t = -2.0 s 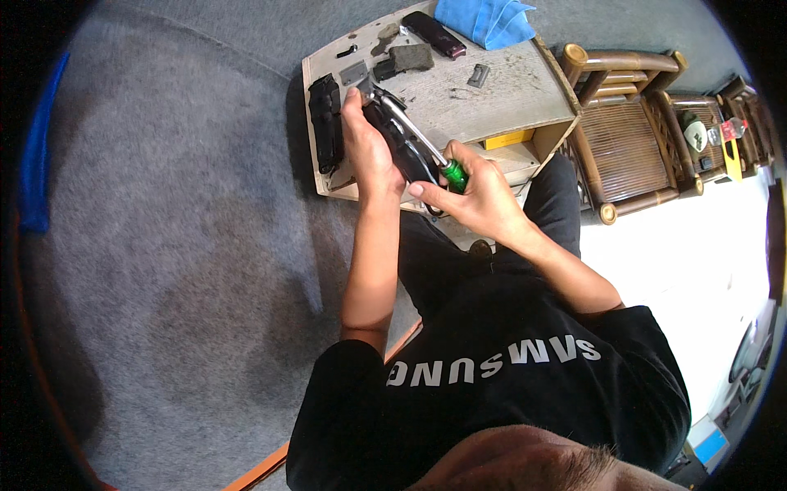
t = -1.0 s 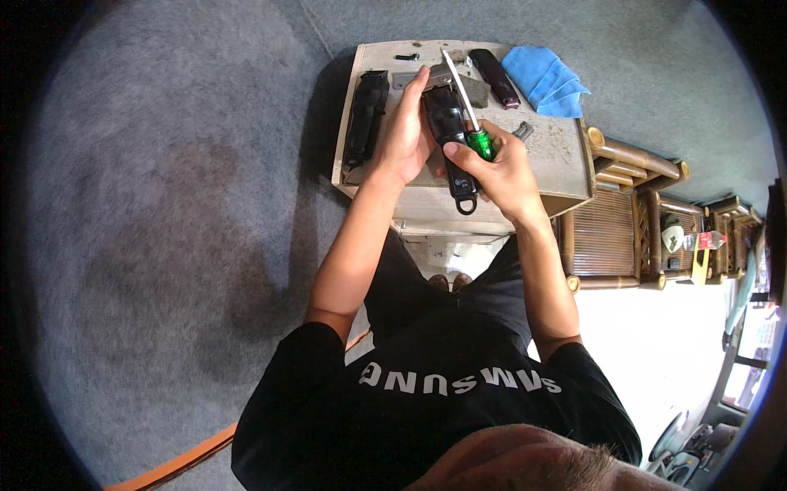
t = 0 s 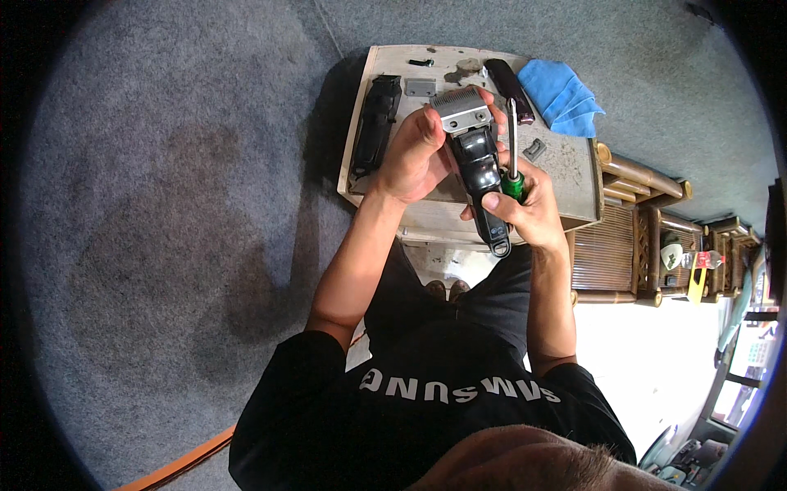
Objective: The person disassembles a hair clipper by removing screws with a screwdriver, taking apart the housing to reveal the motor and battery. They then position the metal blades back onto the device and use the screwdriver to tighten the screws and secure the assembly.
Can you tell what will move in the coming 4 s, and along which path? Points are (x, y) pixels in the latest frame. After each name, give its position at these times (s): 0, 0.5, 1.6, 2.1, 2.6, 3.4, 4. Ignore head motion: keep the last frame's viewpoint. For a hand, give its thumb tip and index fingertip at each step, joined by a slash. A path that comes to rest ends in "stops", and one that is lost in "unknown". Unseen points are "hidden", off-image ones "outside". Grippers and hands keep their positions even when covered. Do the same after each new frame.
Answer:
black hair clipper: (478, 166) (478, 171) (412, 159) (414, 162) (437, 177) (442, 184) (434, 170)
green-handled screwdriver: (513, 166) (514, 170) (480, 111) (467, 108) (490, 109) (484, 98) (510, 99)
left hand: (436, 124)/(487, 98) (435, 143)/(483, 101) (369, 98)/(437, 103) (367, 103)/(443, 97) (419, 120)/(473, 142) (445, 128)/(468, 158) (427, 108)/(472, 134)
right hand: (482, 200)/(474, 172) (483, 203)/(475, 176) (482, 134)/(488, 126) (467, 128)/(478, 120) (458, 137)/(457, 125) (460, 150)/(470, 133) (517, 125)/(516, 112)

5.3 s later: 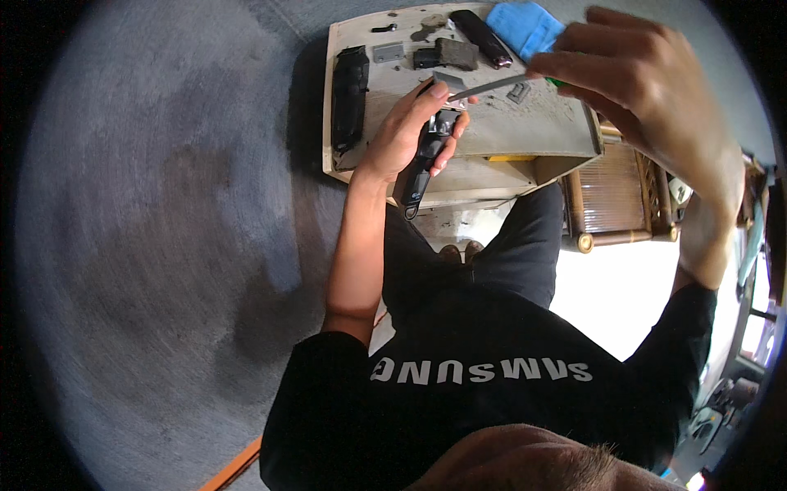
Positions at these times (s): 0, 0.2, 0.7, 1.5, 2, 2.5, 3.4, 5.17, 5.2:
black hair clipper: (432, 141) (435, 139) (421, 140) (423, 138) (418, 138) (417, 139) (418, 136) (475, 111) (473, 113)
green-handled screwdriver: (526, 79) (521, 72) (496, 61) (529, 49) (507, 43) (506, 46) (503, 46) (530, 99) (522, 98)
left hand: (441, 86)/(477, 107) (433, 76)/(474, 101) (409, 73)/(458, 97) (406, 69)/(459, 91) (401, 71)/(454, 91) (400, 73)/(453, 93) (401, 68)/(455, 91) (462, 84)/(455, 66) (460, 84)/(450, 64)
right hand: (575, 80)/(556, 56) (574, 64)/(565, 38) (545, 45)/(569, 20) (566, 93)/(587, 58) (531, 36)/(558, 5) (528, 29)/(581, 7) outside/(589, 27) (483, 138)/(495, 129) (479, 137)/(490, 127)

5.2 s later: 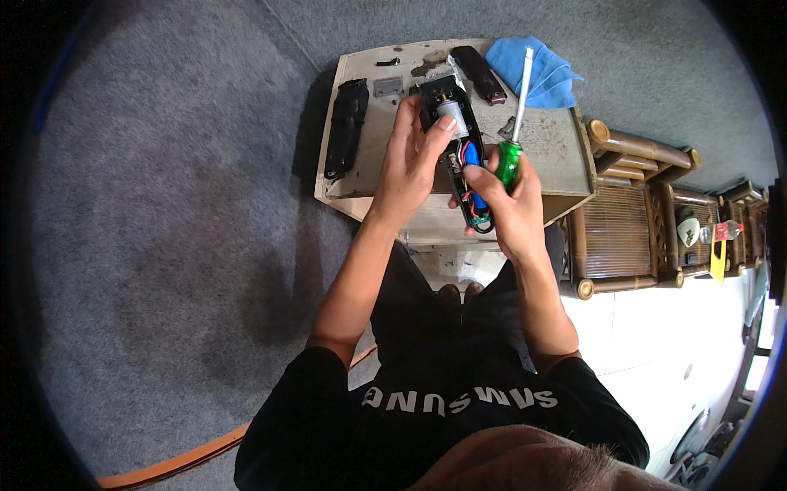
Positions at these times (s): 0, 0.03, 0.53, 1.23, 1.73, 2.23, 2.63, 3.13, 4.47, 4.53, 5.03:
black hair clipper: (460, 147) (458, 149) (447, 157) (437, 164) (444, 156) (443, 165) (444, 166) (443, 153) (475, 152) stops
green-handled screwdriver: (515, 135) (508, 134) (491, 137) (495, 92) (500, 100) (499, 105) (502, 104) (473, 108) (489, 108) stops
left hand: (446, 119)/(444, 102) (445, 119)/(440, 100) (440, 128)/(437, 115) (439, 122)/(441, 117) (446, 127)/(455, 114) (449, 128)/(462, 129) (452, 127)/(459, 122) (417, 111)/(431, 110) (410, 110)/(452, 88) (411, 112)/(453, 90) (413, 122)/(448, 90)
right hand: (465, 173)/(481, 166) (461, 173)/(476, 164) (444, 167)/(464, 167) (476, 114)/(489, 128) (477, 126)/(475, 119) (475, 131)/(477, 132) (476, 131)/(479, 132) (450, 147)/(468, 140) (480, 141)/(474, 144) (480, 140)/(475, 144) (487, 145)/(474, 141)

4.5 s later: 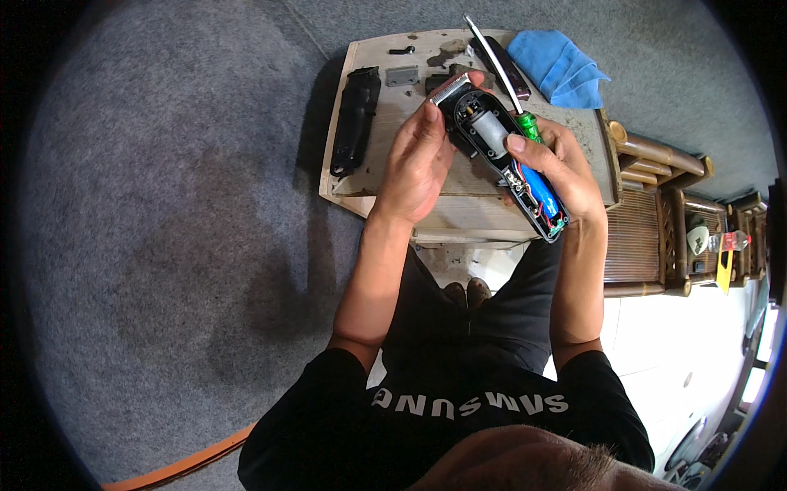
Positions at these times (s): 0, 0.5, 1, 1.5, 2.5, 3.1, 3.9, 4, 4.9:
black hair clipper: (500, 152) (505, 156) (516, 147) (507, 150) (519, 137) (517, 139) (511, 143) (507, 145) (496, 149)
green-handled screwdriver: (516, 103) (518, 104) (525, 92) (526, 97) (548, 88) (548, 89) (543, 93) (538, 95) (524, 100)
left hand: (429, 104)/(476, 81) (432, 115)/(470, 81) (457, 119)/(475, 74) (497, 154)/(467, 86) (502, 151)/(492, 102) (495, 151)/(492, 143) (492, 166)/(489, 159) (489, 173)/(482, 166) (475, 176)/(470, 158)
right hand: (506, 139)/(497, 142) (514, 145)/(496, 139) (523, 124)/(494, 114) (504, 134)/(494, 107) (523, 102)/(517, 102) (517, 110)/(513, 111) (504, 127)/(511, 110) (499, 132)/(508, 110) (484, 149)/(504, 92)

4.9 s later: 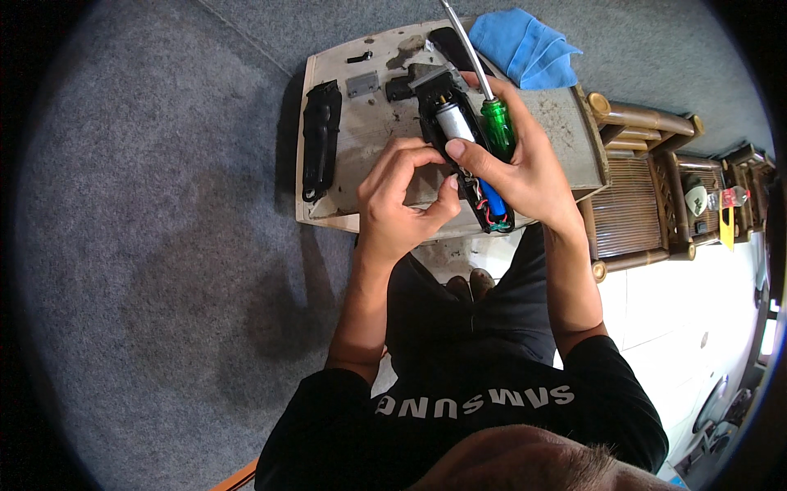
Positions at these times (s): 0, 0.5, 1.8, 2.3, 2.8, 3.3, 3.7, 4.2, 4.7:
black hair clipper: (465, 147) (472, 153) (467, 155) (468, 154) (462, 156) (460, 163) (390, 184) (389, 194) (394, 193)
green-handled screwdriver: (487, 91) (500, 99) (490, 99) (488, 105) (480, 106) (457, 114) (469, 107) (463, 117) (460, 117)
left hand: (448, 178)/(439, 161) (453, 183)/(447, 169) (452, 187)/(447, 184) (446, 182)/(442, 177) (425, 152)/(411, 148) (435, 121)/(446, 109) (344, 111)/(426, 124) (335, 118)/(428, 135) (344, 131)/(429, 144)
right hand: (450, 151)/(466, 85) (460, 162)/(475, 84) (459, 164)/(469, 98) (454, 170)/(469, 94) (452, 175)/(469, 101) (437, 184)/(471, 123) (447, 149)/(469, 126) (448, 152)/(466, 135) (448, 153)/(466, 136)

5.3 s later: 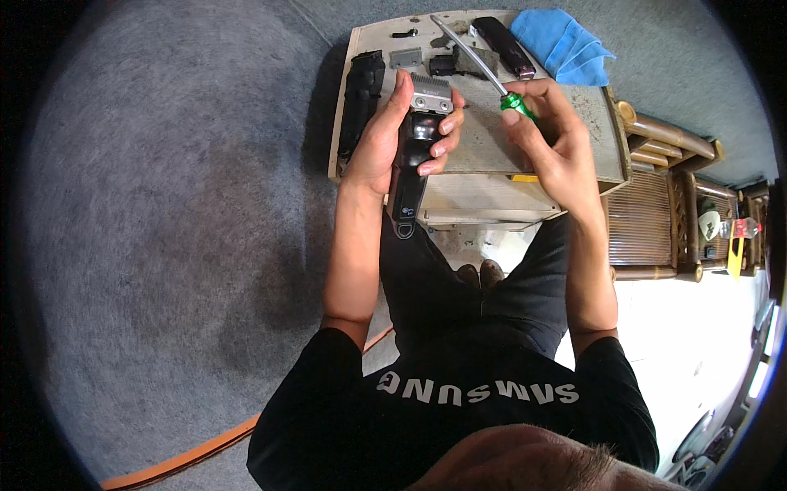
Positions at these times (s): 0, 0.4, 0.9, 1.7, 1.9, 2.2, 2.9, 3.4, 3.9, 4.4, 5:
black hair clipper: (417, 150) (419, 162) (425, 166) (415, 179) (419, 176) (421, 169) (420, 168) (420, 169) (418, 172) (403, 156) (434, 97)
green-handled screwdriver: (499, 87) (548, 154) (553, 159) (557, 163) (559, 167) (559, 158) (556, 147) (549, 155) (548, 148) (553, 107) (473, 102)
left hand: (390, 74)/(459, 104) (421, 103)/(469, 129) (441, 127)/(478, 140) (424, 143)/(475, 143) (432, 140)/(475, 149) (426, 119)/(471, 138) (423, 112)/(468, 133) (431, 114)/(469, 138) (440, 121)/(468, 142) (368, 78)/(437, 99) (361, 48)/(415, 43)
right hand: (506, 120)/(508, 98) (561, 167)/(554, 147) (567, 177)/(561, 155) (594, 186)/(572, 141) (573, 196)/(584, 160) (561, 179)/(587, 177) (563, 170)/(577, 142) (578, 178)/(555, 138) (552, 160)/(575, 159) (506, 141)/(529, 131) (454, 161)/(469, 106)

